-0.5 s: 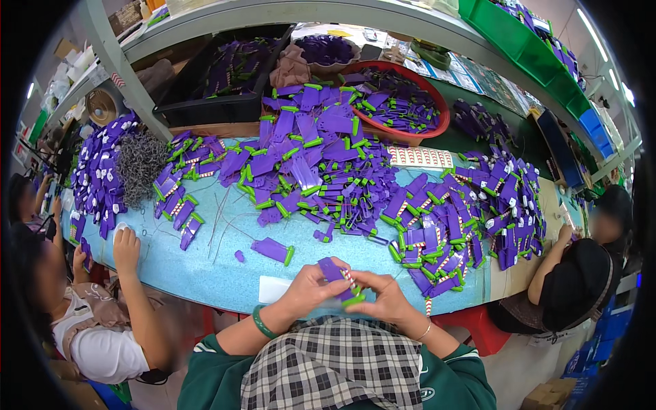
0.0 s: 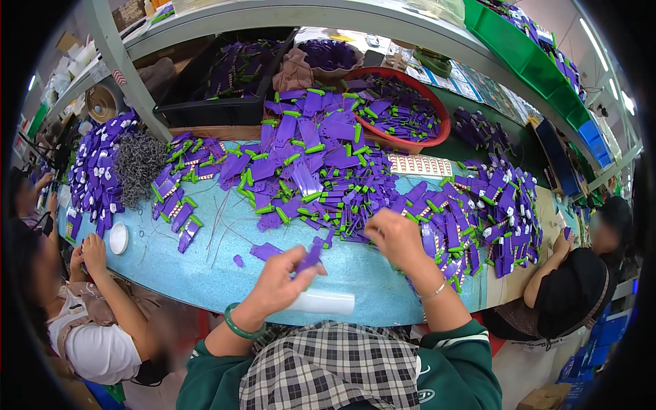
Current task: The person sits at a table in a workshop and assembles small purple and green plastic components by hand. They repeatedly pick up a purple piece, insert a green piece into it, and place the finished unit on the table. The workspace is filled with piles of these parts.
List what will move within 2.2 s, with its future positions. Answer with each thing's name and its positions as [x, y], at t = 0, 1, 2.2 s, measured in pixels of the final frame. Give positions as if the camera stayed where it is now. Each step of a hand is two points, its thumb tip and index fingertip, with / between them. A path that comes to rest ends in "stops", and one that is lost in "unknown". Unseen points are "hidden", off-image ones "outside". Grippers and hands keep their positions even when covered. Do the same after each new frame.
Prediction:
purple and green plastic piece with sticker: [310, 257] [332, 269] [416, 287]
left hand: [317, 272]/[317, 269] [337, 274]/[340, 273] [261, 259]/[268, 245]
right hand: [366, 235]/[370, 231] [356, 271]/[346, 265] [361, 303]/[360, 284]

